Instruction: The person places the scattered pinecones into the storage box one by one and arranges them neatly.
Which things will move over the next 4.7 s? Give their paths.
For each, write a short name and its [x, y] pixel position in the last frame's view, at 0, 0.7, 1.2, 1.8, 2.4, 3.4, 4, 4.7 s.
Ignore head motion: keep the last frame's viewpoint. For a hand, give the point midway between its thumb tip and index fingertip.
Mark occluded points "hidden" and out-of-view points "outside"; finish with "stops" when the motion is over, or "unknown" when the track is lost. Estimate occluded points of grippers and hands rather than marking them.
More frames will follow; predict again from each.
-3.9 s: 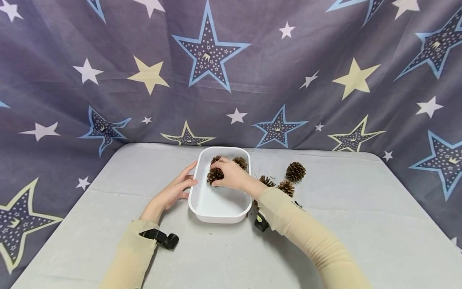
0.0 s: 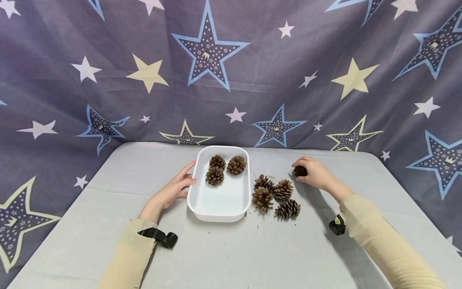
pinecone: [300, 171] [301, 170] [297, 165] [288, 163] [276, 161] [248, 163] [235, 173] [235, 179]
right hand: [290, 172] [291, 169] [286, 163] [276, 159] [265, 158] [237, 159] [224, 170] [224, 175]

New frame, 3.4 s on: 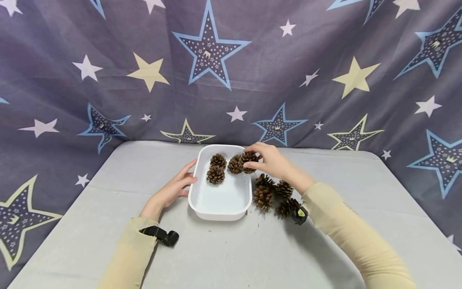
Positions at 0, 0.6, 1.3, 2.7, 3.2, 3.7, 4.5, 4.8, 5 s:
pinecone: [249, 162] [236, 172] [236, 178] [237, 174] [233, 174] stops
right hand: [238, 158] [225, 169] [224, 174] [226, 173] [229, 171] [243, 167] [271, 176] [272, 182] [272, 184]

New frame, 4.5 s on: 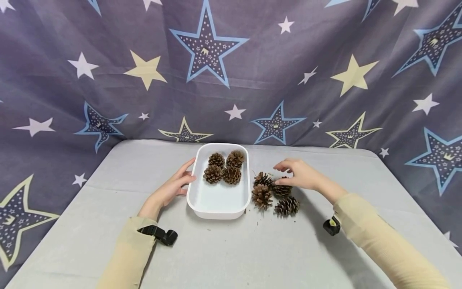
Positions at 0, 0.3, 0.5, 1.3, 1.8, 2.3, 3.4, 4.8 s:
pinecone: [282, 189] [284, 184] [285, 182] [286, 182] [285, 175] [275, 167] [238, 172] [214, 189]
right hand: [269, 175] [271, 180] [271, 183] [273, 181] [272, 175] [261, 166] [226, 172] [203, 189]

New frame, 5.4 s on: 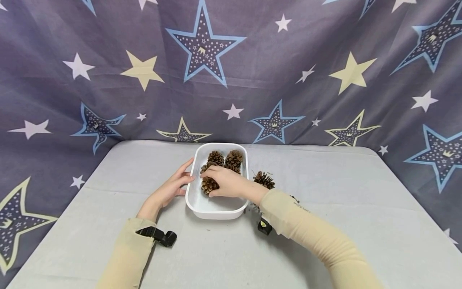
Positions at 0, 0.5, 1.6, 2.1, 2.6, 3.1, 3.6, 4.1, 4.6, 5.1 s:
pinecone: [263, 180] [263, 180] [263, 180] [263, 180] [263, 180] [263, 180] [263, 178] [263, 177] [265, 168] [258, 163]
right hand: [200, 185] [199, 183] [202, 182] [222, 173] [248, 166] [260, 175] [259, 177] [257, 175] [259, 166] [253, 162]

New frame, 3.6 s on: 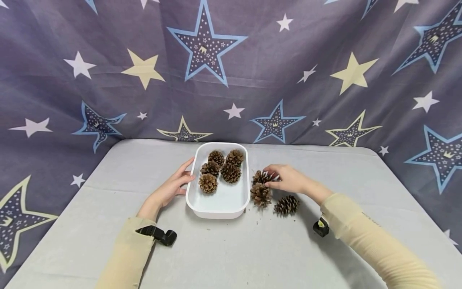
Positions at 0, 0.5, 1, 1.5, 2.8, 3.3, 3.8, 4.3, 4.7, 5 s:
pinecone: [263, 177] [263, 177] [265, 168] [259, 163] [230, 186] stops
right hand: [259, 177] [257, 174] [260, 166] [253, 161] [224, 182] [223, 183] [224, 181] [230, 176] [241, 175] [251, 180]

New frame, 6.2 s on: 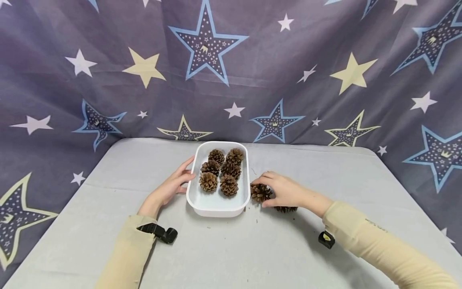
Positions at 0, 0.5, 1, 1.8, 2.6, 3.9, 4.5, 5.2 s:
pinecone: [261, 193] [262, 184] [263, 173] [245, 172] [214, 184] [207, 197] stops
right hand: [252, 194] [255, 184] [255, 171] [238, 171] [210, 184] [196, 197] [195, 197] [200, 191]

